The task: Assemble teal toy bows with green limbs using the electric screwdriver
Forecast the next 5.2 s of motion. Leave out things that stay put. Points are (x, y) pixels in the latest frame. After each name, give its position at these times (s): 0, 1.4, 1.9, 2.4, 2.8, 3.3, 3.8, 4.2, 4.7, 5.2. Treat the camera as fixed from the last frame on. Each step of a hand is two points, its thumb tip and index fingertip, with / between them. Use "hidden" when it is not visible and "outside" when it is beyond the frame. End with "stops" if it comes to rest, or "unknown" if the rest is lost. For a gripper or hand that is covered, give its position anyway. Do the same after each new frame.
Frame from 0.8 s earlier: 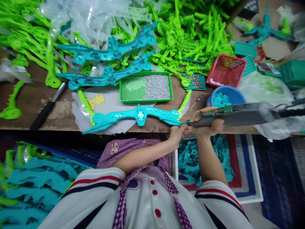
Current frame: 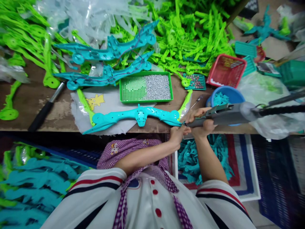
grey electric screwdriver: (229, 115) (106, 52) (105, 52) (100, 54) (89, 54) (89, 10) stops
teal toy bow with green limbs: (141, 115) (141, 114) (141, 114) (141, 114) (141, 114) (139, 115) (140, 116) (140, 117) (139, 121) (132, 121)
left hand: (188, 123)/(189, 128) (125, 85)/(121, 80) (125, 84)/(122, 83) (123, 88)/(119, 85) (118, 91)/(109, 84) (101, 111)/(97, 103) (91, 117)/(82, 110) (92, 116)/(80, 110) (88, 128)/(74, 122) (76, 131)/(78, 124)

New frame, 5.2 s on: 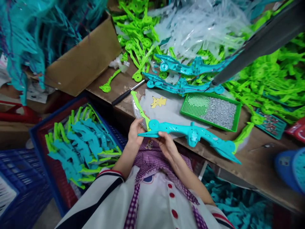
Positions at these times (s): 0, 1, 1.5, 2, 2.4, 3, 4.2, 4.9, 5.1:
grey electric screwdriver: (262, 43) (262, 43) (262, 43) (243, 70) (233, 77) (234, 79) (174, 85) (170, 88) (203, 84)
teal toy bow with green limbs: (193, 134) (192, 130) (197, 133) (196, 129) (198, 129) (199, 129) (193, 129) (196, 129) (197, 128)
left hand: (144, 118)/(144, 113) (147, 119)/(142, 111) (152, 122)/(146, 111) (154, 115)/(149, 111) (155, 114)/(149, 111) (155, 114)/(149, 110) (156, 114)/(153, 112) stops
right hand: (158, 131)/(159, 130) (173, 144)/(169, 142) (247, 105)/(268, 79) (227, 69)/(220, 73) (226, 73)/(212, 80) (227, 75)/(212, 81) (151, 90)/(150, 91) (145, 92)/(148, 97) (177, 85)/(173, 85)

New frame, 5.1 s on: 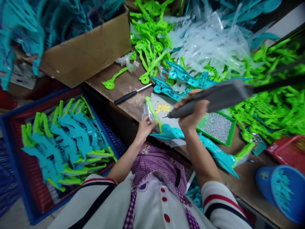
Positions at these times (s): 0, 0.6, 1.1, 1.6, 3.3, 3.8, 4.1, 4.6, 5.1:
grey electric screwdriver: (212, 100) outside stops
teal toy bow with green limbs: (200, 140) (201, 143) (203, 148) (196, 147) (190, 134) (199, 137) (195, 143) (202, 147) (203, 141)
left hand: (160, 121)/(155, 116) (153, 120)/(150, 118) (152, 125)/(149, 123) (147, 123)/(145, 120) unknown
right hand: (200, 101)/(190, 98) (226, 131)/(228, 124) (171, 140)/(174, 130) (234, 154)/(243, 151) (275, 163)/(259, 161) (283, 170)/(264, 164) (303, 195)/(274, 182) (281, 188)/(262, 180) unknown

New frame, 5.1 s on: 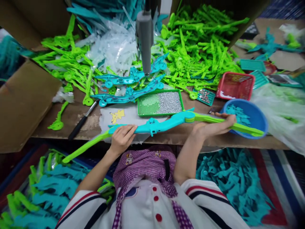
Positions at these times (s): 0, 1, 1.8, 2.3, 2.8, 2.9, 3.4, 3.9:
teal toy bow with green limbs: (152, 126) (156, 127) (156, 127) (156, 127) (153, 132) (152, 131) (148, 134) (152, 134)
small hammer with black handle: (82, 121) (85, 116) (83, 132) (203, 127) (209, 140) (209, 140) (221, 154) (232, 159)
left hand: (133, 134)/(138, 127) (93, 118)/(90, 114) (88, 145)/(92, 139) (164, 123)/(164, 117) (171, 135)/(176, 125) (170, 137)/(175, 128) (167, 141)/(173, 128) (189, 126)/(184, 130)

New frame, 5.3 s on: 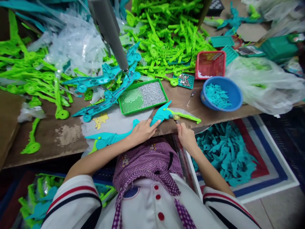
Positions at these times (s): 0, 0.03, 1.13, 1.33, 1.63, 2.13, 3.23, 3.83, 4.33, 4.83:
teal toy bow with green limbs: (137, 130) (136, 131) (142, 124) (144, 125) (147, 121) (144, 125) (145, 123) (138, 120) (141, 119) (142, 122)
small hammer with black handle: (177, 123) (177, 124) (199, 105) (163, 104) (122, 138) (124, 130) (65, 131) (163, 70) (152, 68) (160, 73)
left hand: (155, 130)/(160, 122) (155, 130)/(159, 122) (161, 126)/(164, 117) (134, 144)/(133, 135) (79, 163)/(86, 165) (82, 154)/(88, 159) (86, 158)/(80, 158) (42, 152)/(39, 164) (44, 158)/(38, 172) (100, 146)/(77, 136)
right hand: (179, 127)/(179, 131) (178, 127)/(179, 131) (202, 102)/(191, 112) (156, 105)/(151, 116) (119, 144)/(126, 148) (118, 138)/(127, 137) (55, 148)/(59, 138) (158, 71)/(161, 73) (147, 65)/(147, 60) (164, 112)/(159, 106)

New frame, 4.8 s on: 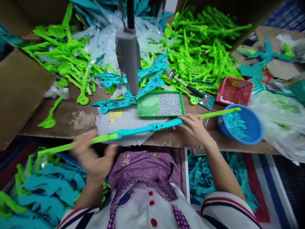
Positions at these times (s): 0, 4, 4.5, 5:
teal toy bow with green limbs: (153, 127) (26, 228) hidden hidden
left hand: (116, 142)/(99, 128) (55, 213)/(45, 212) (117, 106)/(113, 96) (127, 108)/(127, 106)
right hand: (180, 125)/(176, 117) (125, 173)/(124, 172) (131, 168)/(131, 167) (141, 147)/(138, 147)

